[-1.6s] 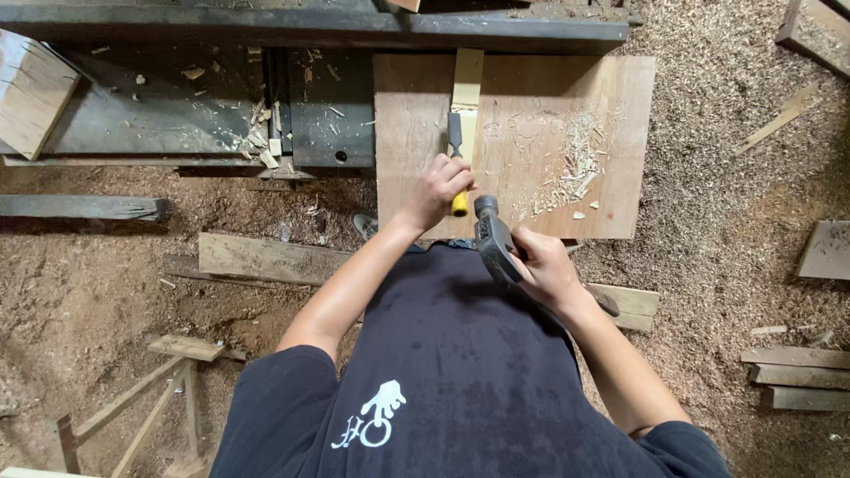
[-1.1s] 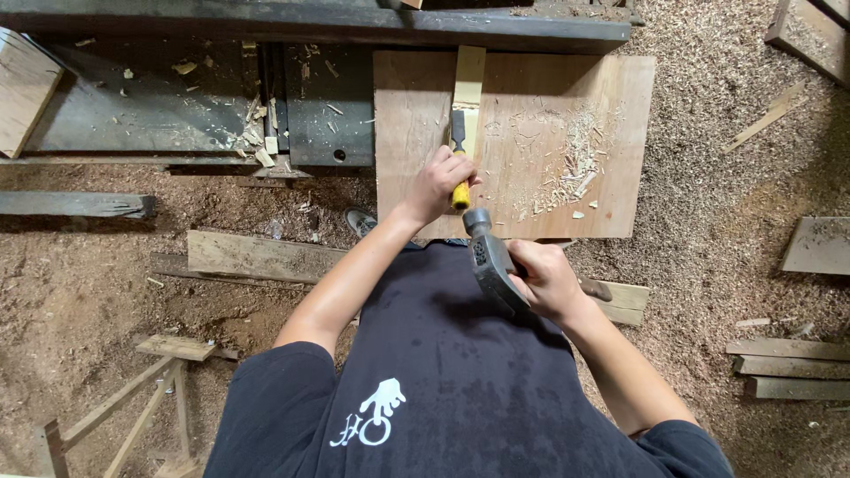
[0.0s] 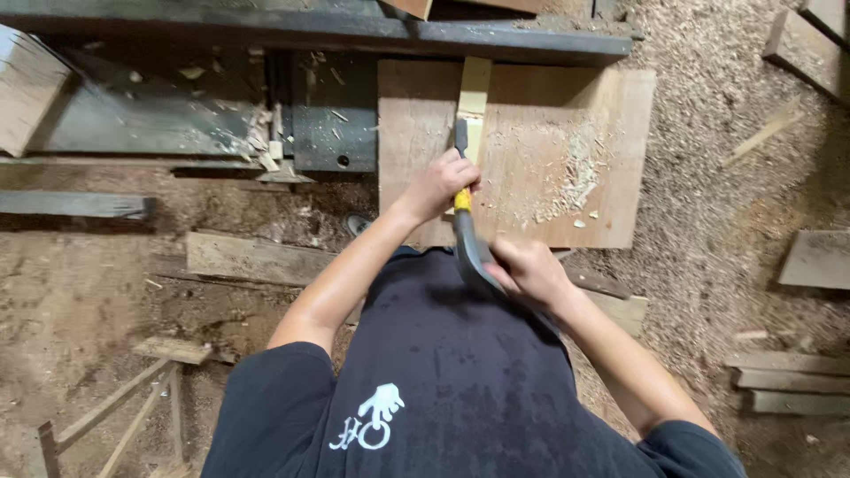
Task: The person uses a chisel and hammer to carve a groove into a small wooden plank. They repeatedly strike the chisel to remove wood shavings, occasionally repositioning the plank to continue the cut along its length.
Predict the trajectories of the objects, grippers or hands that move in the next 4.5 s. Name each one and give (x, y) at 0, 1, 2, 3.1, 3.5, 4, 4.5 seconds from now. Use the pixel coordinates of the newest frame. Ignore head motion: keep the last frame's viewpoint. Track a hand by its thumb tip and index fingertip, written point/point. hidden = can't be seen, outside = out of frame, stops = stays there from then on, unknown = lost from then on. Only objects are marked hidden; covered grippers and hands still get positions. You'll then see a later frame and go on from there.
claw hammer: (481, 259) (478, 248) (498, 258) (515, 260) (515, 247) (489, 261) (521, 255)
left hand: (478, 185)/(471, 180) (468, 189)/(468, 185) (464, 188)/(467, 186) (494, 177)/(475, 181) (497, 178)/(476, 184) (488, 169)/(471, 178) (485, 173)/(467, 179)
right hand: (485, 269)/(497, 255) (485, 267)/(501, 252) (501, 270)/(515, 259) (509, 268)/(528, 263) (499, 270)/(512, 252) (493, 258)/(508, 254) (515, 264)/(525, 263)

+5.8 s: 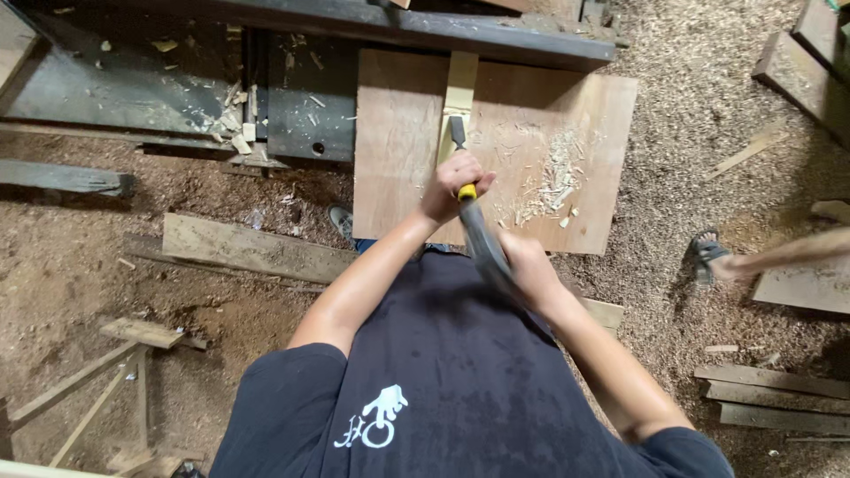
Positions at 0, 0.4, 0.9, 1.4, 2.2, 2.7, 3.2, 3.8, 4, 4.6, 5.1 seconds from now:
claw hammer: (490, 250) (491, 259) (510, 260) (505, 271) (500, 261) (506, 272) (484, 281) (489, 257) (494, 262) (487, 257) (492, 268)
left hand: (494, 180)/(478, 187) (493, 180)/(476, 186) (500, 193)/(481, 195) (496, 178)/(479, 183) (496, 192)/(478, 196) (498, 181)/(479, 188) (493, 185)/(474, 191) (489, 201)/(472, 202) (484, 205)/(470, 206) (485, 193)/(466, 199) (485, 189)/(470, 194)
right hand: (485, 266)/(494, 260) (483, 265)/(499, 259) (505, 270)/(508, 267) (502, 278)/(507, 276) (495, 271)/(496, 263) (500, 280)/(507, 275) (478, 269)/(487, 262) (486, 270)/(500, 262) (495, 271)/(511, 265) (496, 265)/(509, 260) (496, 273)/(508, 267)

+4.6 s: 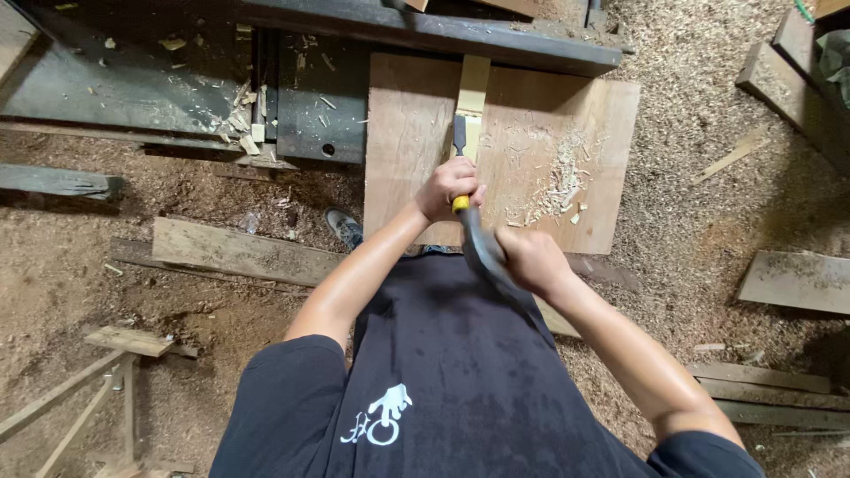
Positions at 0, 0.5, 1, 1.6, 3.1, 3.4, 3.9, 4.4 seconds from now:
yellow-handled chisel: (460, 159) (457, 156) (478, 161) (480, 157) (470, 157) (463, 162) (467, 166) (464, 152)
claw hammer: (486, 252) (491, 264) (524, 264) (511, 254) (505, 275) (507, 257) (525, 249) (513, 255)
left hand: (483, 189)/(464, 195) (483, 185)/(469, 190) (505, 186)/(486, 191) (510, 179)/(493, 186) (495, 184)/(475, 190) (492, 201)/(473, 203) (495, 195)/(477, 201) (493, 175)/(476, 183)
right hand: (495, 260)/(508, 255) (495, 269)/(507, 262) (519, 273)/(520, 267) (504, 261)/(507, 259) (488, 264)/(493, 262) (502, 265)/(502, 255) (521, 256)/(521, 251) (508, 265)/(509, 259)

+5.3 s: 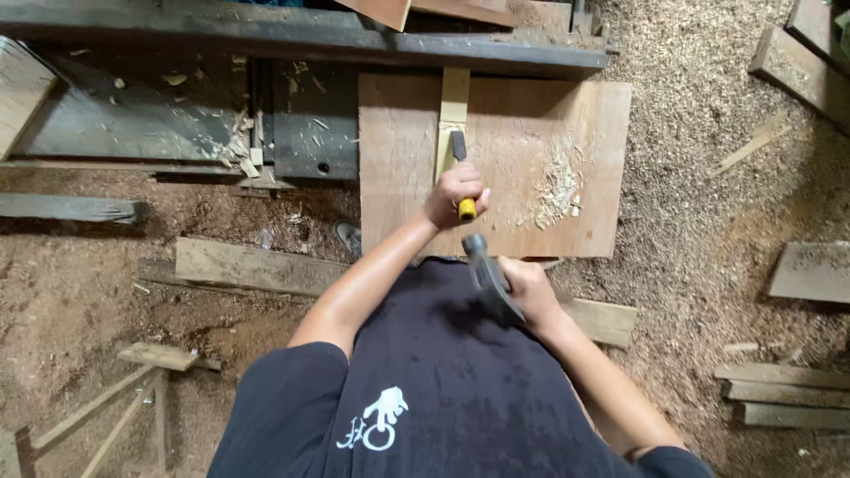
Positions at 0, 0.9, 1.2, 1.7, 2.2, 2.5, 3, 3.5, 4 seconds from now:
yellow-handled chisel: (462, 170) (458, 176) (451, 173) (455, 174) (457, 163) (447, 167) (436, 167) (436, 184) (431, 171)
claw hammer: (490, 278) (488, 267) (487, 270) (497, 257) (492, 261) (491, 265) (488, 272) (503, 251) (479, 258)
left hand: (488, 188)/(471, 195) (484, 202)/(468, 205) (482, 204)/(465, 207) (480, 207)/(463, 208) (489, 171)/(469, 183) (485, 172)/(468, 183) (483, 178)/(465, 188) (474, 212)/(461, 212) (473, 190)/(457, 194)
right hand: (482, 271)/(483, 257) (488, 271)/(508, 267) (488, 274)/(500, 269) (491, 268)/(505, 267) (489, 259)/(501, 257) (482, 258)/(492, 259) (475, 261)/(481, 260) (499, 264)/(500, 254) (486, 260)/(497, 255)

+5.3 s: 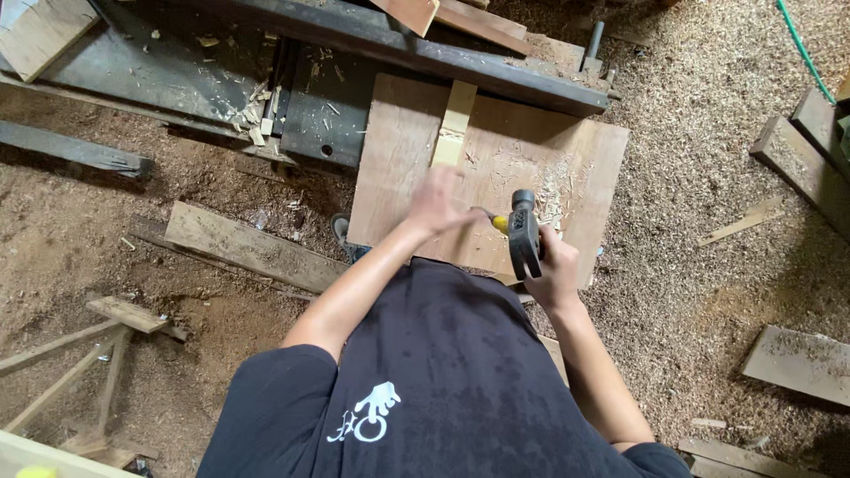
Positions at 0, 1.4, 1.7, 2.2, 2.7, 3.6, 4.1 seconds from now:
yellow-handled chisel: (495, 219) (495, 219) (495, 219) (495, 219) (495, 219) (453, 195) (476, 206)
claw hammer: (526, 236) (565, 254) (529, 244) (504, 256) (493, 265) (499, 287) (498, 282)
small pale grooved wooden plank: (449, 146) (425, 143) (416, 138) (431, 149) (457, 153) (453, 141) (453, 141)
left hand: (484, 224)/(463, 180) (462, 219)/(466, 213) (411, 212)/(414, 198) (405, 221)/(407, 182) (443, 229)/(441, 186) (485, 244)/(465, 248) (490, 256)/(472, 254)
right hand: (520, 245)/(527, 233) (554, 256)/(563, 257) (524, 249)/(533, 245) (507, 261)/(514, 252) (487, 265)/(503, 261) (491, 283)/(502, 289) (489, 284)/(501, 288)

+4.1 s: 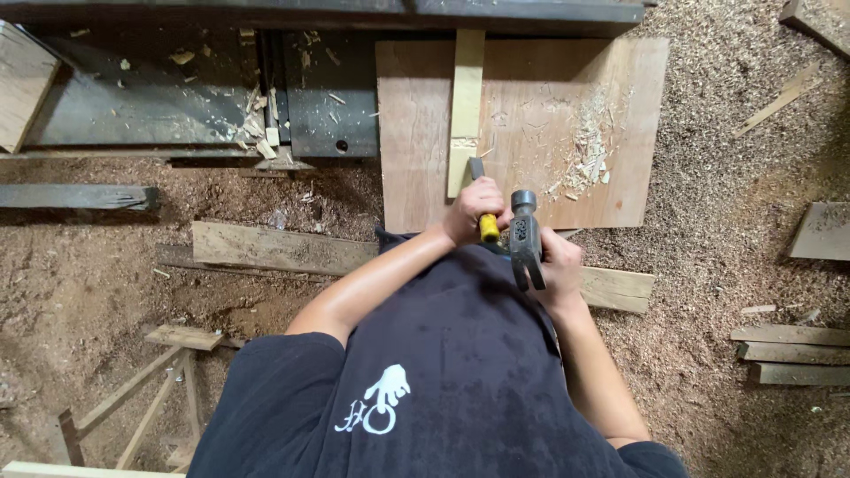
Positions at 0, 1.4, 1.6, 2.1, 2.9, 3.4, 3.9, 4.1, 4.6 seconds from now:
yellow-handled chisel: (482, 193) (451, 175) (449, 177) (456, 173) (469, 192) (455, 187) (447, 188) (455, 196) (455, 180)
claw hammer: (526, 242) (519, 253) (519, 263) (505, 285) (499, 264) (496, 258) (502, 267) (498, 267) (502, 282)
left hand: (512, 215)/(493, 217) (493, 191)/(476, 201) (494, 186)/(475, 198) (493, 181)/(473, 196) (501, 201)/(481, 202) (495, 192)/(477, 204) (489, 204)/(468, 210) (480, 228)/(472, 223) (488, 203)/(472, 201)
right hand: (517, 246)/(530, 247) (511, 257)/(519, 255) (508, 267)/(514, 259) (487, 281)/(501, 275) (493, 273)/(506, 267) (488, 274)/(500, 270) (493, 271)/(497, 263) (490, 273)/(501, 269) (493, 284)/(503, 280)

